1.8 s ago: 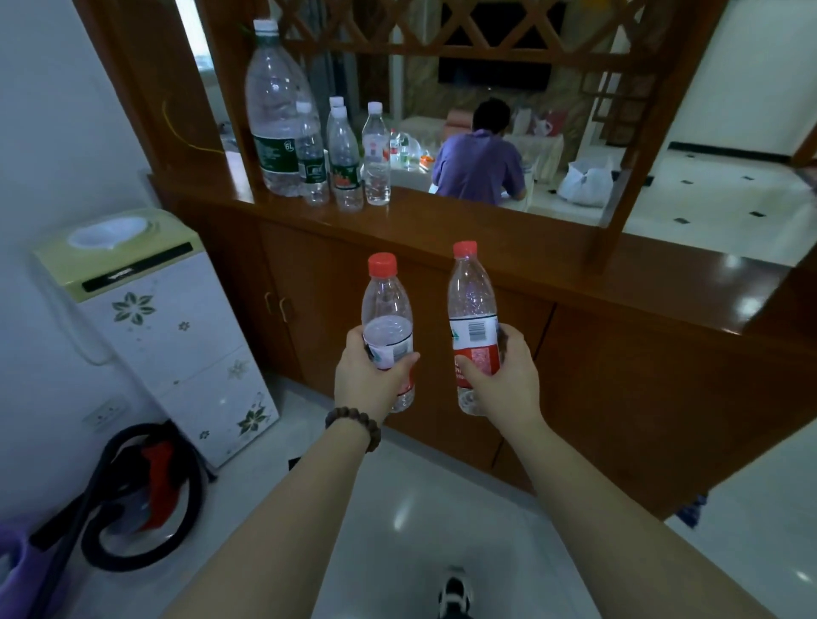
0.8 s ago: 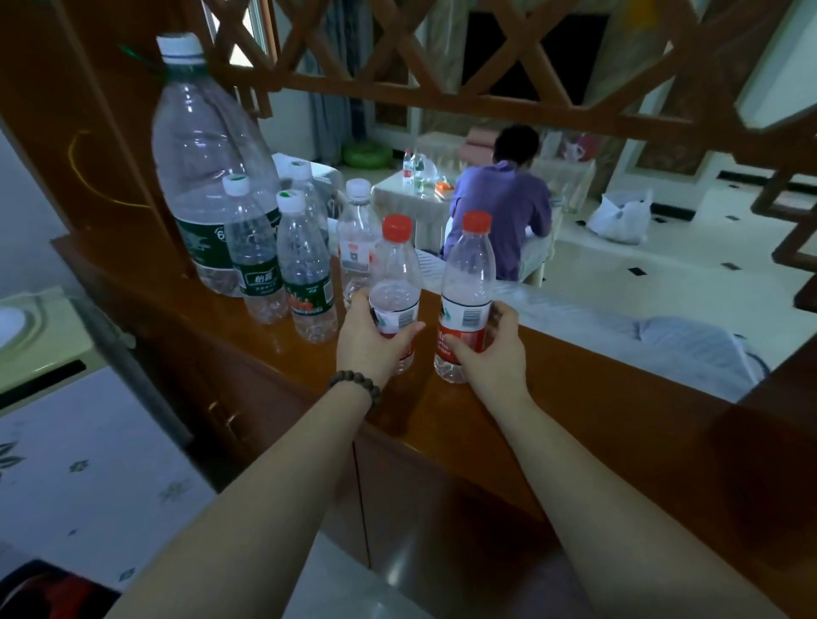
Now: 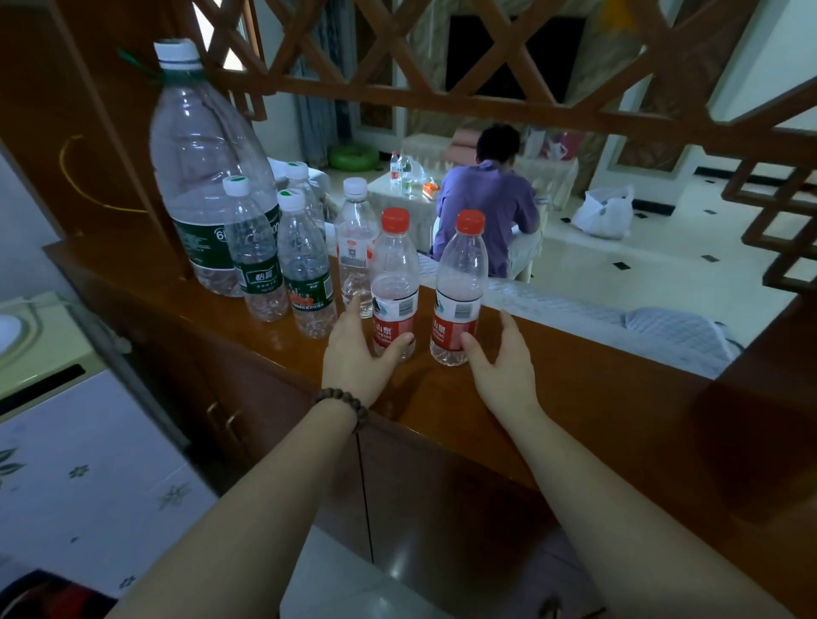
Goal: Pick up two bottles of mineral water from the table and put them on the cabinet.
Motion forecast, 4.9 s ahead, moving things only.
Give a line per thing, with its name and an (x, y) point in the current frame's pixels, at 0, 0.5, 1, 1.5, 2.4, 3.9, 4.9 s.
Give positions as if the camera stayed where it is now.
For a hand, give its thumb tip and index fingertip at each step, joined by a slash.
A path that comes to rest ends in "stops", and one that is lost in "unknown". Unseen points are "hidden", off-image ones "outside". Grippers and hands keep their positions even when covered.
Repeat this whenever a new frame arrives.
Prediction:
left hand: (413, 330)/(359, 294) (431, 444)/(415, 383) outside unknown
right hand: (462, 332)/(504, 308) (514, 470)/(556, 442) outside unknown

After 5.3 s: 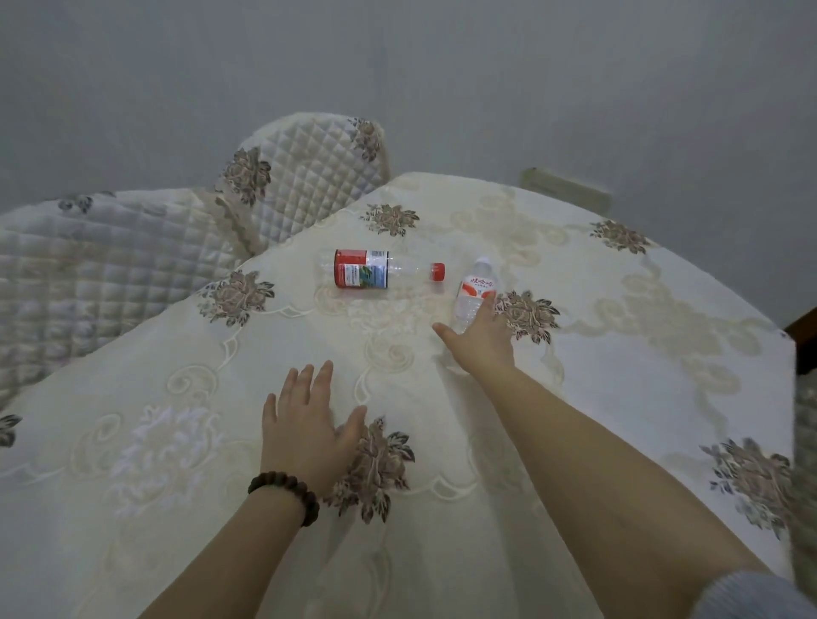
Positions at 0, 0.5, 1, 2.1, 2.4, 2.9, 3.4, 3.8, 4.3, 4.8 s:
red-capped bottle with blue landscape label: (378, 269) (378, 269) (388, 272) (336, 438) outside hidden hidden hidden hidden hidden
wide white-capped bottle with red and white label: (474, 296) (479, 316) (487, 307) (523, 389) outside hidden hidden hidden hidden hidden
left hand: (356, 399)/(322, 356) (395, 321)/(356, 273) (391, 289)/(375, 241) (383, 498)/(316, 454) outside unknown
right hand: (434, 324)/(494, 293) (462, 349)/(491, 323) (478, 342)/(501, 305) (502, 523)/(577, 425) outside unknown

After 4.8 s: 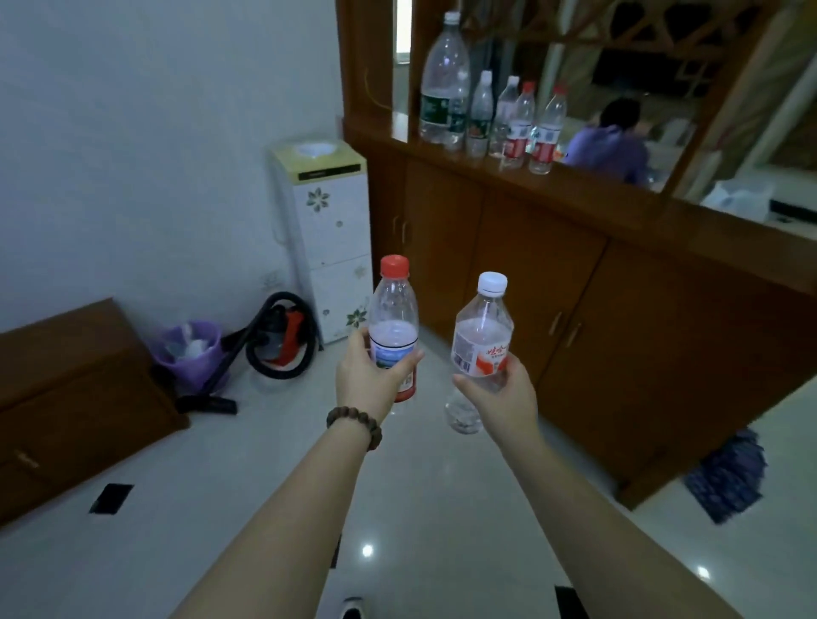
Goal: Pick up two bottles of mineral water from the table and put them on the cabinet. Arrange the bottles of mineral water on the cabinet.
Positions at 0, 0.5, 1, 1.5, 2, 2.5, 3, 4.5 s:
red-capped bottle with blue landscape label: (393, 331) (424, 228) (515, 184) (564, 150) (587, 147) (587, 141) (582, 147) (582, 147)
wide white-capped bottle with red and white label: (479, 352) (496, 251) (582, 198) (615, 160) (624, 157) (622, 149) (607, 162) (607, 162)
small bottle with dark green label: (457, 112) (457, 112) (457, 112) (457, 112) (457, 112) (457, 112) (457, 112) (458, 91)
small bottle with dark green label: hidden (490, 77) (490, 77) (490, 77) (490, 77) (490, 77) (490, 77) (478, 94)
left hand: (422, 349)/(384, 329) (440, 234)/(415, 219) (529, 185)/(511, 175) (577, 151)/(561, 142) (597, 149)/(584, 139) (600, 140)/(588, 127) (566, 115)/(556, 102) (465, 92)/(469, 69)
right hand: (454, 371)/(487, 346) (467, 255)/(500, 249) (558, 199)/(584, 196) (594, 161)/(619, 160) (598, 159)/(627, 156) (600, 144)/(637, 147) (588, 100)/(608, 86) (484, 79)/(485, 75)

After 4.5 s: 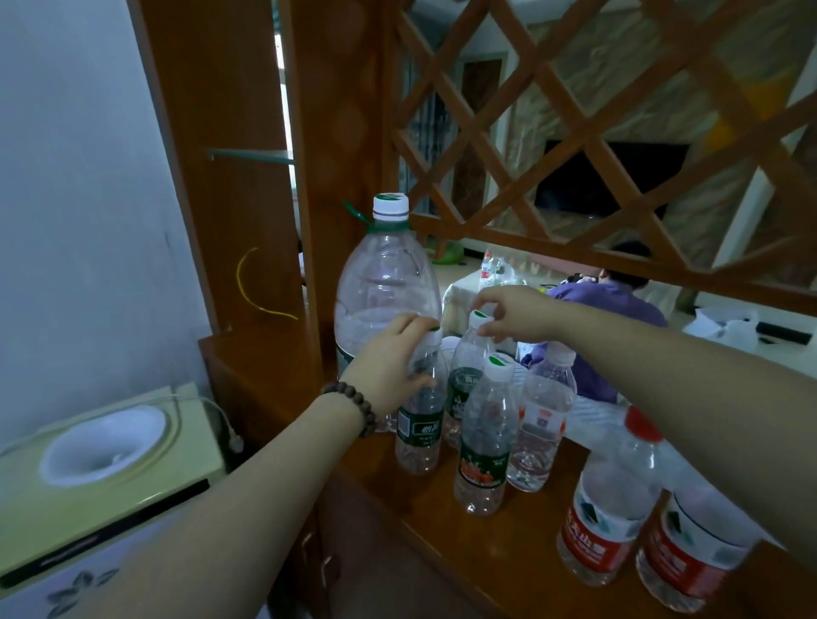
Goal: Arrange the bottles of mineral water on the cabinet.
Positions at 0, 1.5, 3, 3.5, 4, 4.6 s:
red-capped bottle with red and white label: (610, 502) (610, 502) (610, 502) (573, 454) (524, 456) (534, 459)
red-capped bottle with red and white label: (702, 536) (702, 536) (702, 536) (668, 464) (545, 418) (549, 420)
small bottle with dark green label: (421, 406) (437, 394) stops
small bottle with dark green label: (468, 376) (467, 324) stops
small bottle with green and orange label: (488, 438) (479, 432) (494, 416) stops
slim white-capped bottle with pale label: (541, 419) (541, 419) (505, 340) stops
left hand: (436, 377)/(439, 320) (496, 382)/(502, 347) (679, 484)/(654, 375) (617, 426)/(592, 364) (559, 434)/(532, 367) (552, 430)/(530, 343)
right hand: (474, 331)/(473, 311) (547, 364)/(539, 346) (752, 470)/(737, 380) (687, 412)/(690, 395) (538, 373)/(550, 353) (539, 381)/(539, 333)

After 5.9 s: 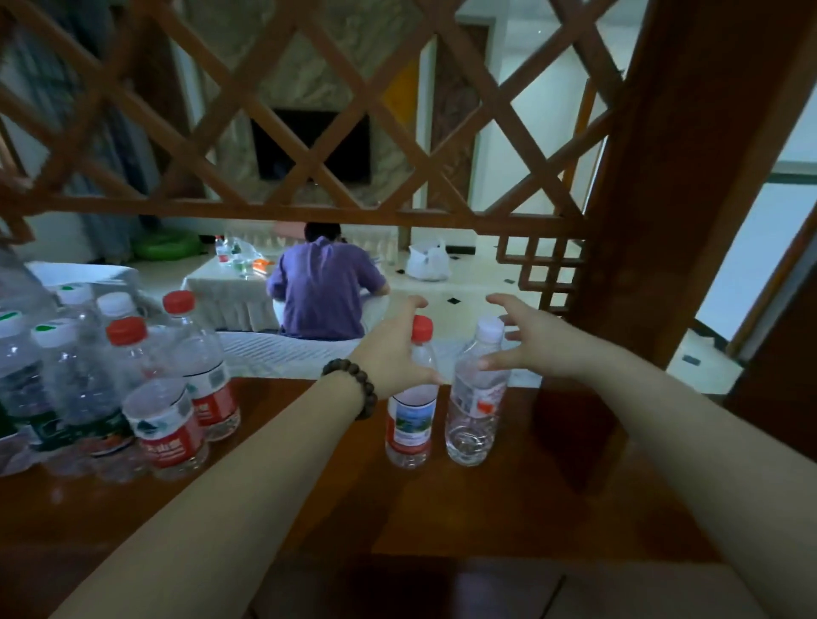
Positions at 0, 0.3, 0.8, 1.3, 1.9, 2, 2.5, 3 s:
red-capped bottle with blue landscape label: (412, 398) (387, 379) (223, 387) (216, 414) (211, 417) (211, 418) (212, 406) (204, 398)
wide white-capped bottle with red and white label: (477, 393) (458, 375) (289, 355) (255, 375) (254, 383) (256, 383) (252, 371) (250, 370)
left hand: (450, 377)/(430, 300) (415, 352)/(386, 305) (248, 353)/(196, 297) (233, 376)/(175, 328) (253, 456)/(155, 459) (255, 455)/(178, 463) (249, 435)/(182, 460) (227, 403)/(113, 436)
right hand: (475, 364)/(483, 295) (451, 341)/(454, 312) (269, 320)/(268, 293) (228, 338)/(225, 307) (254, 427)/(271, 350) (250, 431)/(262, 363) (242, 408)/(250, 364) (245, 394)/(277, 352)

